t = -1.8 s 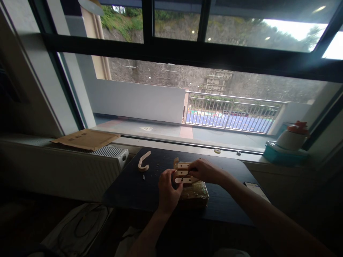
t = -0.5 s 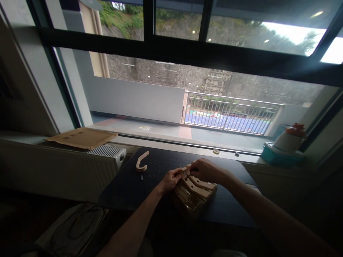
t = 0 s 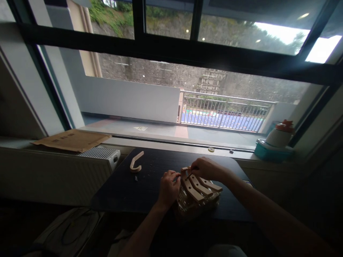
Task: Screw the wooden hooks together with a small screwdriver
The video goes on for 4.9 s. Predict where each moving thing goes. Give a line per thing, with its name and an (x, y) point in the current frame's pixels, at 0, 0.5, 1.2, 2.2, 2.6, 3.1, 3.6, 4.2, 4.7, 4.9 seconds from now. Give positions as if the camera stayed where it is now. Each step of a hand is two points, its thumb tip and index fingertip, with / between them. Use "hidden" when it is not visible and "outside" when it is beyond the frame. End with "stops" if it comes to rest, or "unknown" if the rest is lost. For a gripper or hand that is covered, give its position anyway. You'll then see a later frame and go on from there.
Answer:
left hand: (180, 177)/(182, 174) (189, 203)/(183, 188) (190, 199)/(193, 191) (185, 170)/(189, 165) (183, 170)/(188, 166) (186, 179)/(188, 178) stops
right hand: (195, 171)/(192, 175) (194, 171)/(191, 174) (193, 171)/(192, 173) (195, 170)/(193, 174) (195, 170)/(194, 174) (193, 171)/(193, 173) (192, 171)/(189, 170) (192, 168)/(190, 169) (192, 168)/(189, 168) (190, 167)/(189, 166)

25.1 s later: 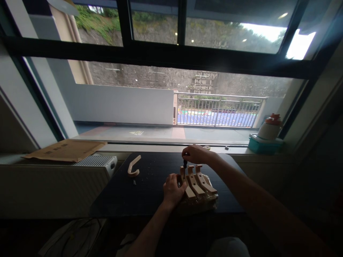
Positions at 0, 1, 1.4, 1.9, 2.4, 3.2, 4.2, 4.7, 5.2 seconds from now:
small black screwdriver: (185, 163) (185, 164) (185, 164) (185, 164) (185, 163) (184, 164) (188, 174) (191, 172) (190, 172)
left hand: (185, 181)/(181, 177) (185, 182)/(182, 177) (184, 181)/(181, 177) (184, 182)/(181, 177) (185, 182)/(182, 178) (185, 181)/(182, 177) (188, 193)/(182, 182) (185, 189)/(184, 183) (186, 189)/(184, 183)
right hand: (184, 157)/(183, 158) (184, 159)/(182, 159) (183, 157)/(184, 158) (182, 158)/(183, 159) (183, 157)/(183, 159) (182, 158)/(183, 159) (189, 168)/(186, 167) (192, 169)/(189, 169) (192, 169)/(187, 168)

